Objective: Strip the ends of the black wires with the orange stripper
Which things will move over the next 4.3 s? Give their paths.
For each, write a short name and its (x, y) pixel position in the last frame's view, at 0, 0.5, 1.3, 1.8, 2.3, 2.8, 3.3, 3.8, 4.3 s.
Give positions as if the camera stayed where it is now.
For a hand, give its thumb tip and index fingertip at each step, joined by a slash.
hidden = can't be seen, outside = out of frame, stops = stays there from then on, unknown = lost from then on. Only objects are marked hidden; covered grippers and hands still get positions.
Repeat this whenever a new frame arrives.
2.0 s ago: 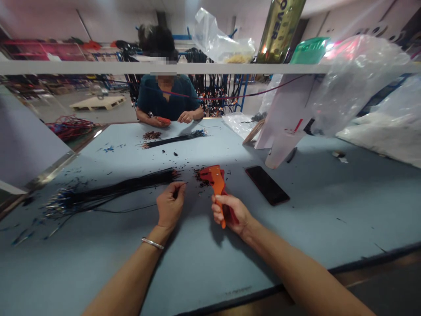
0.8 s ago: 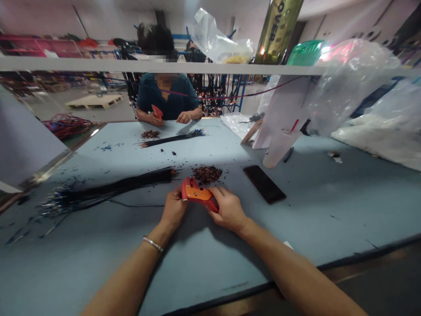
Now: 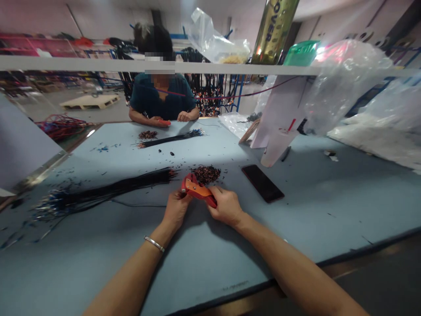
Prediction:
orange and red wire stripper: (200, 191) (201, 191) (211, 188) (209, 190) (210, 190) (207, 194) stops
single thin black wire: (149, 206) (149, 207) (141, 216) (142, 215) (143, 213) (142, 216) stops
left hand: (198, 190)/(197, 191) (198, 189)/(198, 188) (186, 187)/(186, 189) (186, 185)/(186, 188) (186, 185)/(186, 186) (186, 187)/(188, 187) (186, 186)/(189, 186) (185, 187)/(189, 189) (185, 190)/(189, 189)
right hand: (209, 203)/(207, 194) (209, 201)/(209, 196) (209, 201)/(204, 198) (209, 202)/(201, 200) (212, 202)/(203, 200) (211, 208)/(203, 205) (213, 211)/(204, 208) (214, 214)/(204, 208) (216, 217)/(206, 212)

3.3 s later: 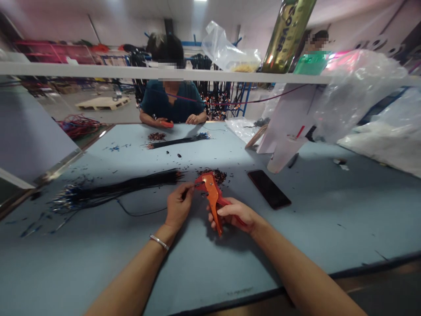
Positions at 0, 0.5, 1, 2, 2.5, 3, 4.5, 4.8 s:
orange and red wire stripper: (214, 197) (214, 196) (216, 197) (215, 197) (216, 197) (215, 196) (216, 194) (219, 190)
right hand: (218, 214)/(209, 210) (220, 217)/(210, 210) (221, 220)/(211, 213) (220, 220)/(211, 214) (219, 218)/(214, 215) (217, 218)/(213, 214) (213, 209)/(216, 210) (219, 200)/(213, 198)

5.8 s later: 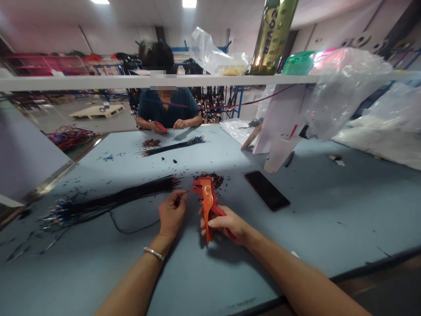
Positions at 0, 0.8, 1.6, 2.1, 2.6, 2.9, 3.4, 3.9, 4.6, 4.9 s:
orange and red wire stripper: (209, 202) (209, 201) (205, 207) (203, 208) (204, 207) (202, 209) (204, 204) stops
single thin black wire: (140, 229) (141, 229) (145, 223) (146, 223) (146, 223) (146, 223) (151, 219) stops
left hand: (186, 195)/(187, 196) (186, 194)/(187, 196) (191, 196)/(191, 197) (191, 196)/(190, 196) (194, 196)/(192, 198) (195, 200)/(191, 199) (203, 205)/(202, 202) stops
right hand: (208, 225)/(202, 215) (209, 225)/(202, 215) (216, 219)/(209, 203) (216, 220)/(210, 205) (218, 218)/(211, 203) (216, 220)/(208, 203) (217, 215)/(210, 200) stops

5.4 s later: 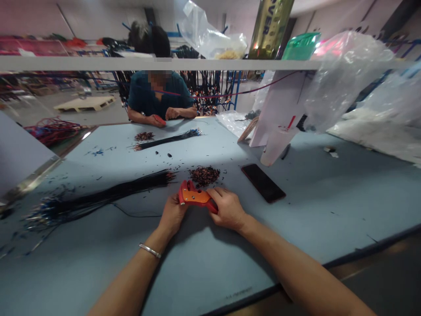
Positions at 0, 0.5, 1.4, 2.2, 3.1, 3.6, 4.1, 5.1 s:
orange and red wire stripper: (199, 198) (199, 198) (200, 198) (201, 194) (212, 188) (229, 209) (223, 188) (224, 209)
single thin black wire: (144, 217) (144, 217) (143, 218) (143, 221) (143, 223) (134, 227) stops
left hand: (199, 198)/(196, 199) (199, 198)/(197, 197) (201, 197)/(198, 197) (199, 194)/(197, 195) (192, 191)/(191, 195) (180, 187)/(180, 190) stops
right hand: (212, 209)/(205, 194) (213, 208)/(208, 198) (212, 207)/(211, 203) (213, 206)/(210, 197) (215, 198)/(210, 199) (241, 219)/(227, 200) (228, 200)/(225, 181) (235, 218)/(226, 202)

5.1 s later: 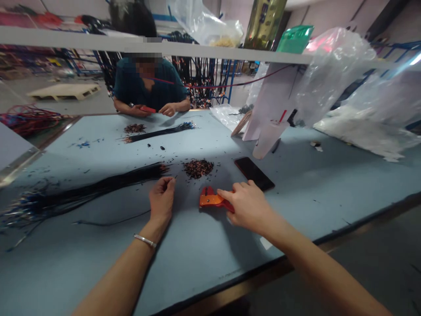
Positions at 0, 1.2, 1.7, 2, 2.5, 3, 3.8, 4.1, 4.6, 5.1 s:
orange and red wire stripper: (217, 200) (218, 175) (221, 169) (230, 167) (235, 175) (240, 175) (232, 177) (214, 168) (219, 174) (217, 176)
single thin black wire: (127, 219) (126, 218) (126, 217) (128, 217) (129, 217) (129, 217) (128, 214) (128, 212) (128, 212) (132, 203)
left hand: (175, 180)/(175, 181) (175, 179)/(174, 180) (177, 178)/(176, 179) (176, 179)/(175, 181) (177, 179)/(175, 182) (177, 180)/(177, 183) (179, 180)/(180, 181) (178, 181)/(179, 183) (182, 182)/(181, 189) (181, 178)/(183, 182)
right hand: (227, 208)/(219, 193) (229, 184)/(223, 172) (231, 175)/(223, 166) (233, 179)/(227, 166) (239, 192)/(223, 181) (245, 193)/(230, 180) (238, 196)/(223, 183) (216, 184)/(208, 176) (218, 191)/(210, 177) (218, 192)/(208, 179)

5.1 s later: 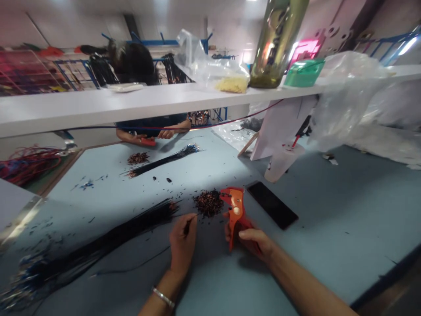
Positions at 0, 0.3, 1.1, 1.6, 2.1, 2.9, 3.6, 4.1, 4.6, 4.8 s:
orange and red wire stripper: (237, 213) (235, 214) (236, 223) (233, 231) (232, 236) stops
single thin black wire: (148, 261) (147, 260) (156, 254) stops
left hand: (197, 219)/(198, 221) (194, 216)/(196, 220) (201, 222)/(204, 224) (204, 225)/(207, 226) (205, 231)/(208, 233) stops
right hand: (241, 236)/(227, 217) (240, 237)/(225, 220) (245, 242)/(229, 232) (247, 254)/(228, 244) (249, 265)/(229, 253) (247, 266)/(231, 258) (248, 266)/(231, 260) (245, 264)/(231, 258) (241, 265)/(233, 259) (239, 266)/(234, 261)

